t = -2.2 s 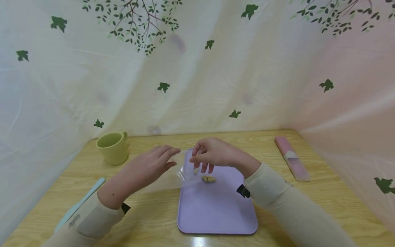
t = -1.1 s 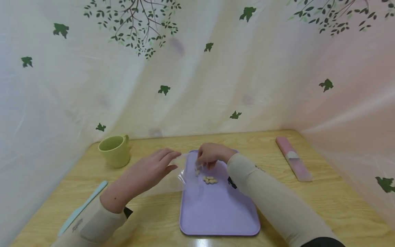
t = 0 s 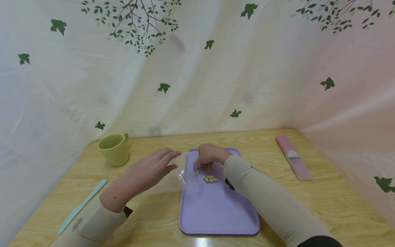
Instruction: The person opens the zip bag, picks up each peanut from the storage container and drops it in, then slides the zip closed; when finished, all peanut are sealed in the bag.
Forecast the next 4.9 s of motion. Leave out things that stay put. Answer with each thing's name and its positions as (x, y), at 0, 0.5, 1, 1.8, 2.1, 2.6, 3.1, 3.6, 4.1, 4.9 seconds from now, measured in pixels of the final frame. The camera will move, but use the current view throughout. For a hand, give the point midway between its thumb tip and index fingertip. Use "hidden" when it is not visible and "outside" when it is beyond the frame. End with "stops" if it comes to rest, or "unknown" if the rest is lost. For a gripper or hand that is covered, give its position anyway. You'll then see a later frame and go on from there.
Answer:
peanut in shell: (199, 167) (199, 167) (202, 162) (199, 163) (194, 164) (189, 174) hidden hidden hidden hidden
right hand: (199, 168) (198, 167) (205, 163) (203, 164) (197, 165) (192, 166) (198, 157) (212, 165) (212, 177) (210, 178)

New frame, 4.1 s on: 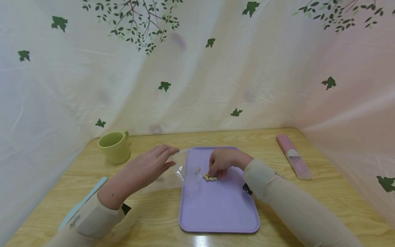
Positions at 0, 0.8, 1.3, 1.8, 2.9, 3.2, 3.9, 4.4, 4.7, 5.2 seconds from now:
peanut in shell: (209, 175) (208, 175) (210, 167) (203, 164) hidden hidden hidden hidden hidden hidden
peanut in shell: (213, 179) (213, 179) (213, 179) (213, 179) (213, 179) (213, 179) (212, 180) (211, 180) (212, 174) (213, 170)
right hand: (212, 175) (210, 176) (212, 168) (204, 166) (196, 165) (206, 163) (214, 180) (213, 180) (215, 175) (215, 172)

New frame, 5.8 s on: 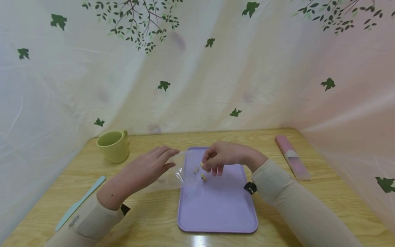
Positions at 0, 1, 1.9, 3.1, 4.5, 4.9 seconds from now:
peanut in shell: (204, 178) (204, 178) (203, 177) (205, 168) (186, 179) (186, 180)
right hand: (204, 168) (195, 160) (204, 174) (207, 170) (195, 152) (199, 162)

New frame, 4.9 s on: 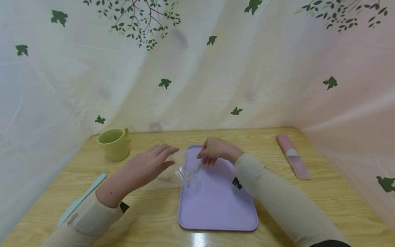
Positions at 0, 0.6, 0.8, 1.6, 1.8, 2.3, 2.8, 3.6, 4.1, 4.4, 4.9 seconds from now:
clear plastic zip bag: (172, 170) (171, 170) (172, 170) (170, 168) (170, 168) (169, 167) (164, 164) (163, 161) (160, 160) stops
peanut in shell: (197, 169) (196, 168) (196, 168) (202, 156) (196, 159) hidden hidden hidden hidden hidden hidden
left hand: (176, 157) (177, 158) (178, 157) (177, 155) (176, 156) (175, 153) (170, 147) (172, 139) (166, 120) (162, 123) (144, 117)
right hand: (200, 160) (199, 167) (199, 167) (202, 155) (197, 157) (190, 158) (193, 160) (187, 164) (178, 163) (181, 154) (188, 135)

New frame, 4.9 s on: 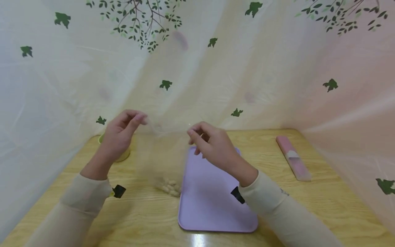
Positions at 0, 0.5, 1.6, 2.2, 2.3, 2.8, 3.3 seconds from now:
clear plastic zip bag: (162, 158) (158, 153) (153, 162) (153, 169) (153, 169) (152, 171) (152, 163)
left hand: (144, 118) (132, 121) (138, 135) (148, 142) (150, 146) (152, 149) (144, 126)
right hand: (188, 136) (188, 134) (176, 144) (167, 145) (166, 147) (162, 152) (183, 139)

